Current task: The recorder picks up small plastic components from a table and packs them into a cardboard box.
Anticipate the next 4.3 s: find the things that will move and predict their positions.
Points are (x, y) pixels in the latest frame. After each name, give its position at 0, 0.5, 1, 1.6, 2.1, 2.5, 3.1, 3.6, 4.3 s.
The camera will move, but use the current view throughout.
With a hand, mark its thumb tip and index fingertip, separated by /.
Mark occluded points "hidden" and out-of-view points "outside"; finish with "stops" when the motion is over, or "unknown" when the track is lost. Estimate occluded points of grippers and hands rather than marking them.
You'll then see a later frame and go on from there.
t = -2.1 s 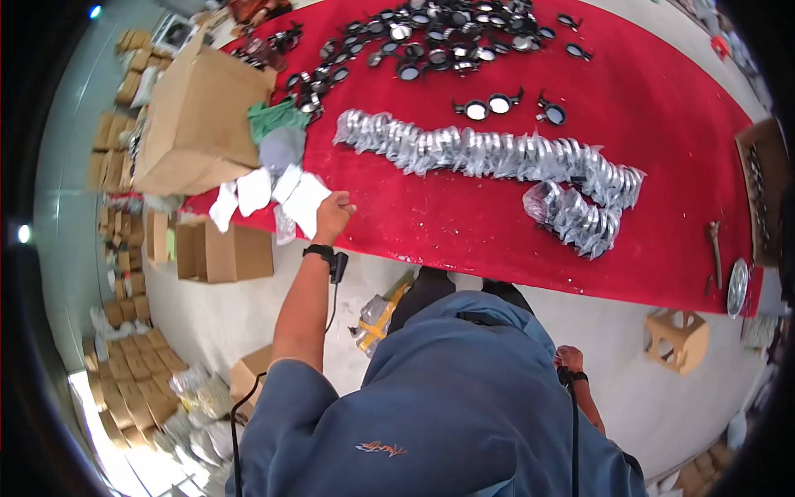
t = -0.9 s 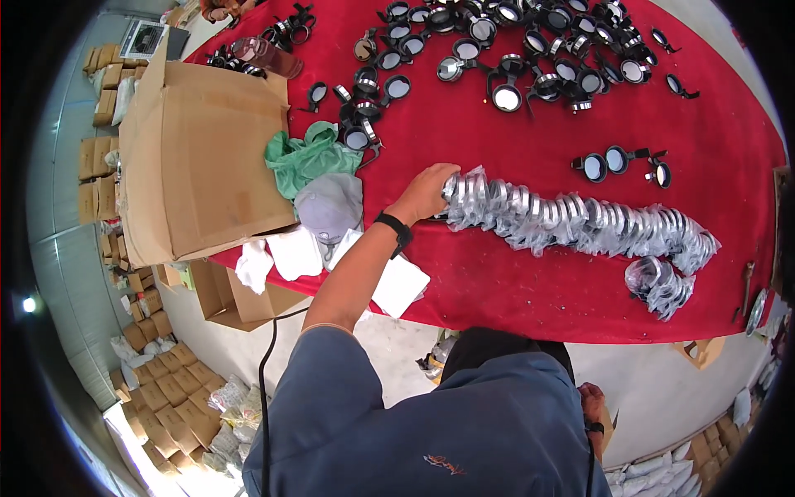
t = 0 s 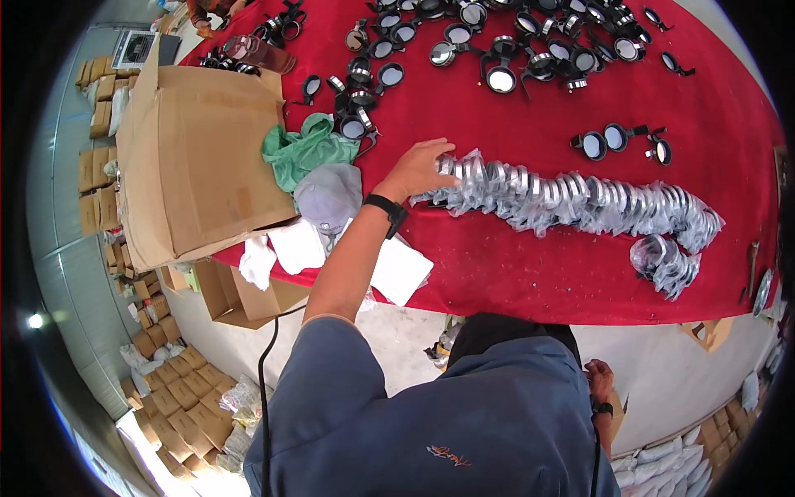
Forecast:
bundle of plastic-wrapped round components: (484, 190) (484, 190) (484, 190) (484, 190) (484, 190) (484, 190) (473, 191) (480, 192) (466, 187)
left hand: (456, 174)/(454, 149) (486, 186)/(482, 149) (492, 194)/(496, 159) (508, 201)/(515, 164) (530, 214)/(533, 176) (520, 207)/(525, 175) (438, 204)/(459, 155) (445, 191)/(473, 157) (441, 195)/(434, 151)
right hand: (589, 362)/(590, 360) (585, 362)/(585, 360) (581, 363)/(580, 362) (578, 365)/(576, 362) (583, 292)/(587, 285) (545, 194)/(537, 172) (522, 202)/(501, 166) (508, 210)/(496, 166) (499, 209)/(489, 167)

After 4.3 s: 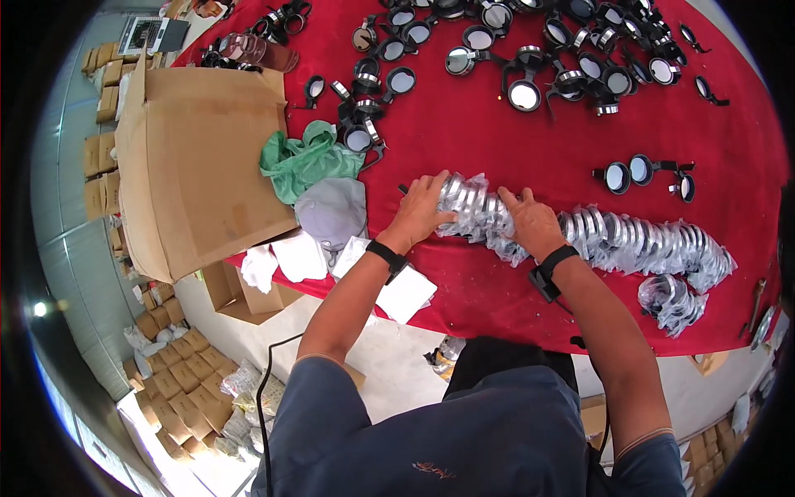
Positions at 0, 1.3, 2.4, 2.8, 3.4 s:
bundle of plastic-wrapped round components: (478, 212) (479, 217) (460, 255) (542, 318) (638, 425)
left hand: (451, 217)/(447, 169) (452, 223)/(488, 192) (429, 260)/(467, 222) (507, 308)/(557, 289) (631, 407)/(653, 412)
right hand: (511, 235)/(505, 190) (492, 242)/(504, 201) (479, 270)/(487, 232) (542, 325)/(565, 303) (619, 417)/(644, 413)

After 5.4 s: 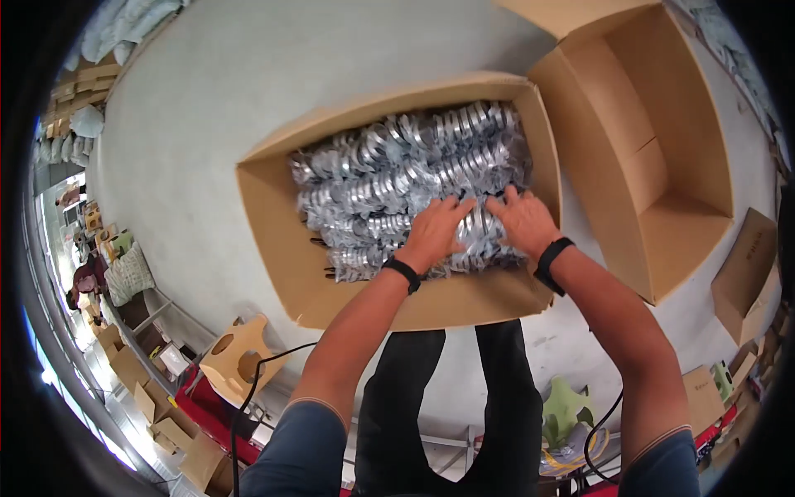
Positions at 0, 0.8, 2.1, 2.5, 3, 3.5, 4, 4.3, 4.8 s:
left hand: (460, 246)/(472, 205) (464, 234)/(475, 194) (352, 366)/(340, 355) (448, 439)/(450, 433) (516, 471)/(522, 460) outside outside outside outside
right hand: (505, 238)/(495, 208) (510, 211)/(494, 186) (389, 475)/(389, 469) (372, 478)/(371, 473) (362, 473)/(362, 469) (369, 459)/(368, 452) (400, 492)/(400, 490) outside outside/(462, 491)

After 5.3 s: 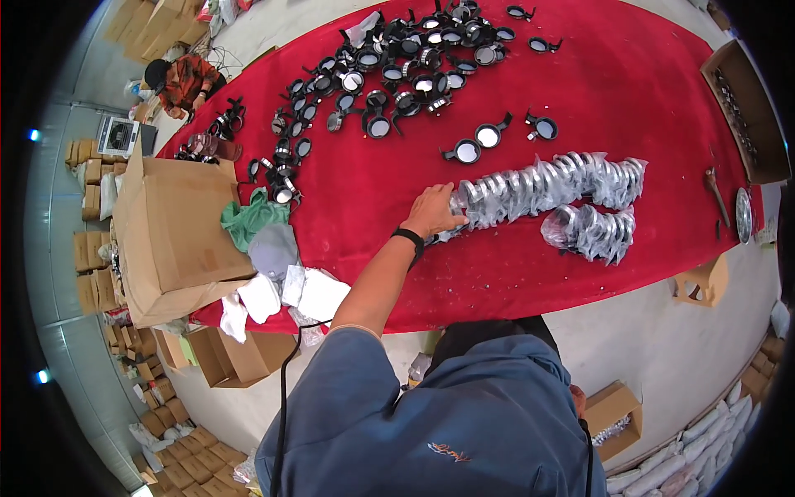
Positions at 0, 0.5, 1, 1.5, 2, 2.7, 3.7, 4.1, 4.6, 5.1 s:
bundle of plastic-wrapped round components: (479, 206) (477, 205) (471, 208) (472, 207) (468, 212) (480, 212) (459, 219) (446, 224) (438, 226) (439, 224)
left hand: (464, 217)/(450, 182) (478, 211)/(469, 180) (503, 200)/(490, 170) (508, 204)/(491, 168) (514, 199)/(506, 176) (463, 219)/(454, 176) (464, 226)/(447, 188) (441, 225)/(425, 193) (404, 240)/(402, 222) (425, 243)/(431, 196)
right hand: (565, 385)/(563, 385) (563, 384)/(562, 381) (566, 380)/(565, 379) (562, 380)/(561, 378) (566, 380)/(565, 379) (513, 206)/(494, 179) (490, 232)/(471, 196) (475, 239)/(461, 202) (474, 240)/(461, 202) (471, 239)/(450, 199)

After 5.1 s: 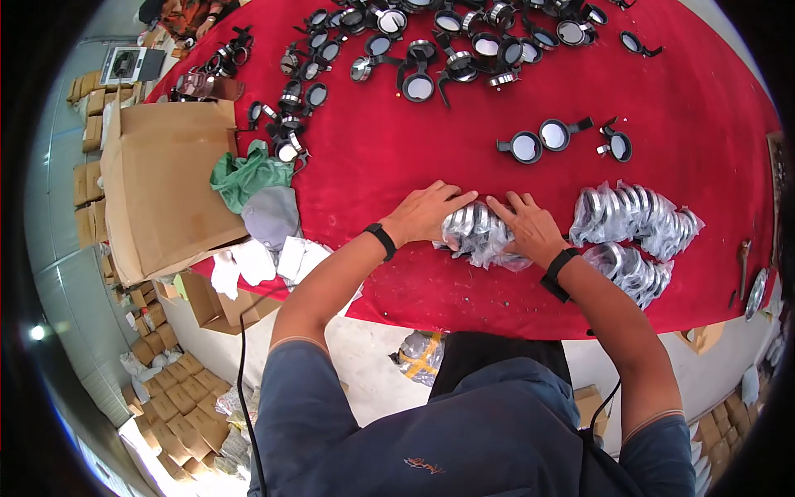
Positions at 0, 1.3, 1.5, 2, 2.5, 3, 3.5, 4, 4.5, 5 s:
bundle of plastic-wrapped round components: (477, 230) (497, 314) (550, 363) (604, 453) (605, 475) (585, 487) (575, 457) (568, 430) (568, 435) (575, 439)
left hand: (454, 242)/(473, 189) (464, 302)/(498, 266) (509, 333)/(551, 309) (599, 429)/(621, 429) (607, 458)/(612, 463) (587, 472)/(586, 477) (575, 442)/(573, 448) (570, 413)/(565, 420) (571, 415)/(565, 422) (587, 430)/(588, 429)
right hand: (505, 247)/(494, 197) (487, 310)/(501, 269) (522, 346)/(554, 309) (591, 432)/(616, 426) (595, 463)/(606, 463) (575, 475)/(582, 477) (564, 444)/(570, 447) (558, 418)/(562, 422) (555, 426)/(559, 428) (523, 442)/(520, 439)

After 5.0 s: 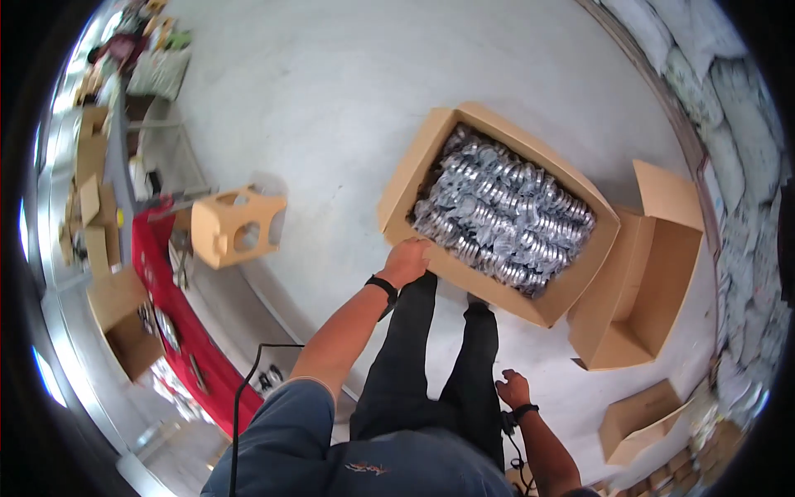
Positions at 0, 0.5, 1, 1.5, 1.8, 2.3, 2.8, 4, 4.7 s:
left hand: (426, 262)/(427, 244) (381, 394)/(378, 390) (435, 431)/(436, 427) (380, 457)/(382, 454) (352, 472)/(354, 472) (317, 467)/(320, 470) (315, 466)/(312, 466) (317, 464)/(304, 460) (315, 462)/(306, 459)
right hand: (498, 379)/(503, 370) (561, 313)/(563, 301) (414, 336)/(416, 327) (353, 375)/(357, 370) (330, 372)/(332, 368) (328, 389)/(331, 382) (351, 404)/(353, 395) (339, 426)/(343, 416) (302, 463)/(296, 460)

